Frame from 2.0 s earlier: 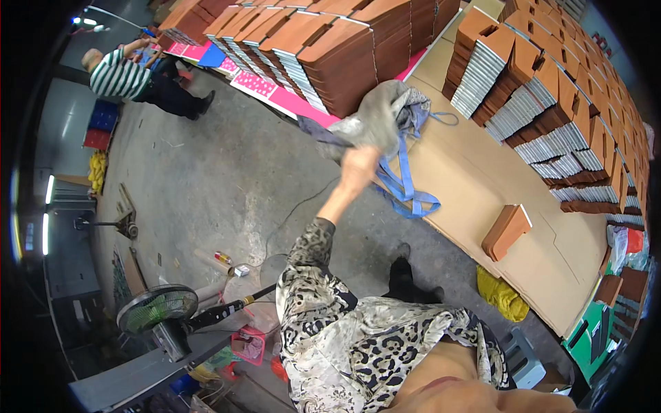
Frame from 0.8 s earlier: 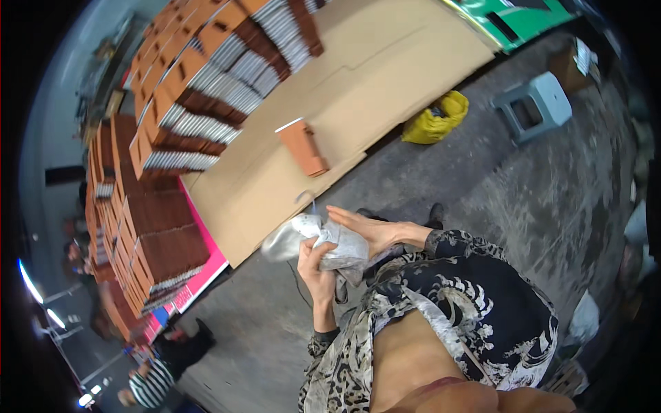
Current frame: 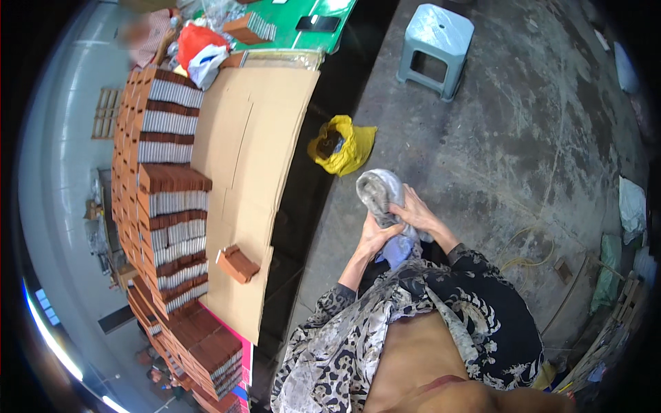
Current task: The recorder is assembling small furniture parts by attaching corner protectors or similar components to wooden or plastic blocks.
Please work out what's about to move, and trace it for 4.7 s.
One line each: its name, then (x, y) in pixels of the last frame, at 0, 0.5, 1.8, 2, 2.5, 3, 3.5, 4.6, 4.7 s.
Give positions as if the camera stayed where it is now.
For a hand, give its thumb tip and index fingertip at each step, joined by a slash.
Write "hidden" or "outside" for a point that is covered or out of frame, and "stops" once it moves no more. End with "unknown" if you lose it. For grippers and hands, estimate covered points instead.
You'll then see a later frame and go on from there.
grey apron with blue straps: (386, 206) (358, 92) (406, 42) (381, 45) (375, 43) (374, 18) outside outside outside
left hand: (401, 225)/(384, 199) (363, 91)/(346, 86) (406, 48)/(407, 54) (385, 50)/(378, 58) (393, 59)/(378, 60) (383, 39)/(375, 42) outside outside outside
right hand: (387, 204)/(390, 184) (401, 143)/(390, 141) (407, 42)/(398, 53) (395, 39)/(388, 55) (385, 42)/(381, 52) (381, 17)/(376, 22) outside outside outside

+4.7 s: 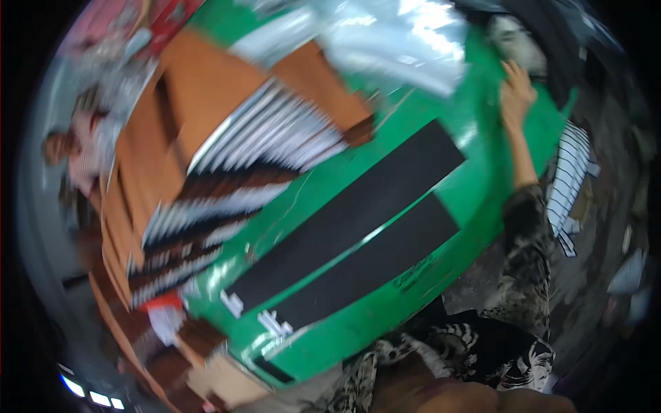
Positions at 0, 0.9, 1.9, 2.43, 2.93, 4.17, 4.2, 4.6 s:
left hand: (413, 293)/(416, 284) (355, 352)/(356, 350) (225, 350)/(213, 357) (211, 340)/(196, 357) (212, 339)/(197, 358) stops
right hand: (504, 83)/(500, 65) (374, 328)/(366, 328) (363, 303)/(359, 299) (369, 311)/(367, 308) (371, 318)/(368, 316) stops

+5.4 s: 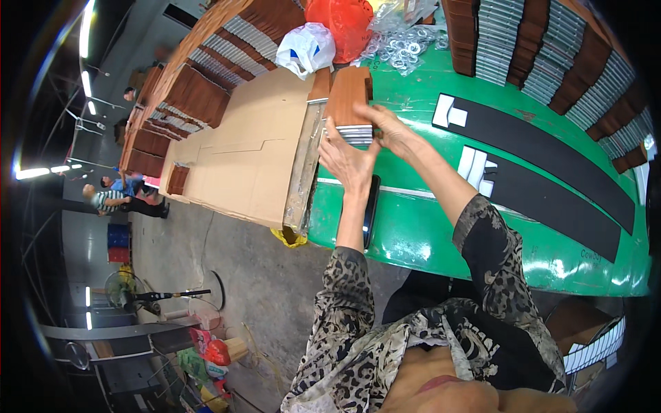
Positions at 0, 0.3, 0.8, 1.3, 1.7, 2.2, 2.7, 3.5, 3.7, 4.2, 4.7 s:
bunch of brown wood-grain blocks: (349, 105) (406, 134) (507, 238) (506, 248) (526, 242) (515, 245) (497, 238) (489, 249) stops
small black foam pad: hidden hidden hidden hidden hidden hidden hidden hidden (493, 165) (490, 162) (487, 214)
left hand: (374, 141)/(326, 118) (420, 200)/(373, 174) (476, 272)/(478, 250) (502, 262)/(485, 241) (510, 275)/(504, 213) (484, 264)/(522, 222) (465, 261)/(467, 198) (465, 271)/(457, 218) (468, 272)/(461, 219) (468, 272)/(460, 228) (452, 236)/(466, 221)
right hand: (357, 107)/(364, 112) (416, 162)/(428, 126) (516, 267)/(527, 229) (497, 287)/(522, 245) (519, 306)/(534, 267) (503, 296)/(522, 272) (512, 265)/(522, 219) (518, 221)/(519, 194) (501, 172)/(500, 164) (493, 168)/(493, 160) (489, 220)/(486, 208)

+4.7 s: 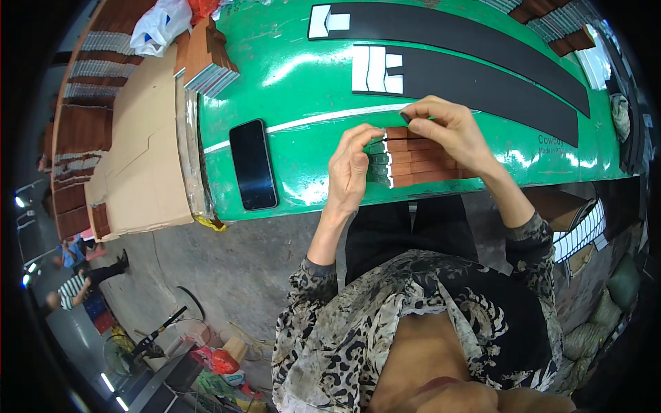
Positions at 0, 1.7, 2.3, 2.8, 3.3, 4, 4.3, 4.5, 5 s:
bunch of brown wood-grain blocks: (423, 158) (410, 161) (415, 162) (418, 162) (423, 161) (424, 155) stops
single brown wood-grain block: (411, 133) (394, 128) (407, 128) (413, 127) (421, 130) (416, 111) (415, 109) (415, 109) (423, 120)
small black foam pad: (406, 117) (392, 132) (397, 132) (396, 132) (393, 133) (394, 125) (393, 127) (394, 126) (401, 130)
left hand: (365, 156)/(381, 133) (382, 138)/(383, 129) stops
right hand: (411, 123)/(403, 110) (402, 135)/(400, 122) (410, 132)/(408, 114) (408, 139)/(407, 122) (406, 80)/(402, 63) (404, 134)/(402, 114) (402, 137)/(403, 121) (402, 139)/(403, 121) (399, 80)/(397, 69)

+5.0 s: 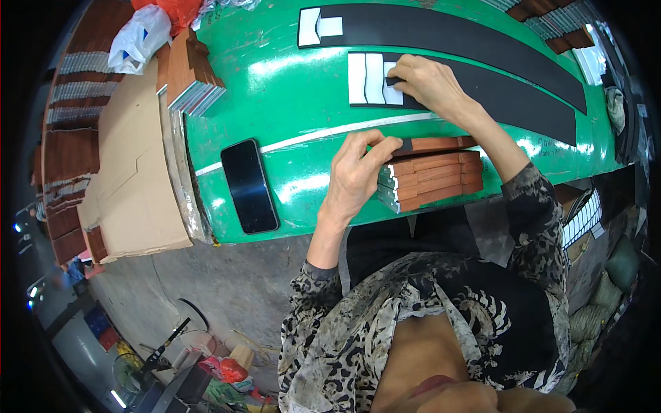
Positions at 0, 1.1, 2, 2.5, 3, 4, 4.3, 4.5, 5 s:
bunch of brown wood-grain blocks: (436, 179) (428, 188) (425, 202) (419, 203) (426, 199) (440, 191) (440, 189) (442, 191) (434, 206)
single brown wood-grain block: (434, 145) (413, 120) stops
small black foam pad: (393, 81) (433, 154) (408, 163) (400, 165) (403, 168) (408, 174) (408, 171) (407, 167) (399, 163)
small black foam pad: hidden hidden hidden hidden hidden (389, 60) (392, 53) (420, 36) (432, 172)
left hand: (383, 157)/(393, 141) (417, 210)/(390, 167) (385, 194)/(382, 163) (389, 197)/(385, 166) unknown
right hand: (397, 87)/(394, 75) (433, 165)/(428, 148) (415, 169)/(412, 153) (412, 169)/(409, 155) unknown

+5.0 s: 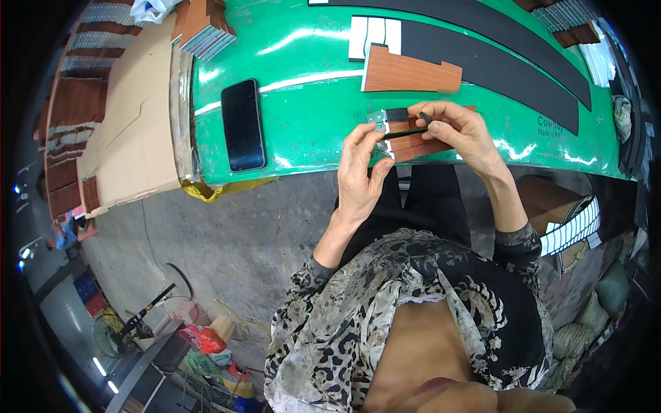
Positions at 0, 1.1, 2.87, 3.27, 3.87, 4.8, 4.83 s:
bunch of brown wood-grain blocks: (421, 139) (416, 135) (413, 140) (414, 140) (415, 141) (432, 126) (432, 126)
small black foam pad: (423, 119) (425, 105) (398, 125) (397, 126) (398, 126) (405, 121) (405, 123)
right hand: (429, 120)/(416, 110) (427, 115)/(421, 97) (413, 128)/(407, 114) (412, 129)/(406, 116) (412, 130)/(404, 115) (421, 54)/(416, 42) (416, 58)/(413, 43)

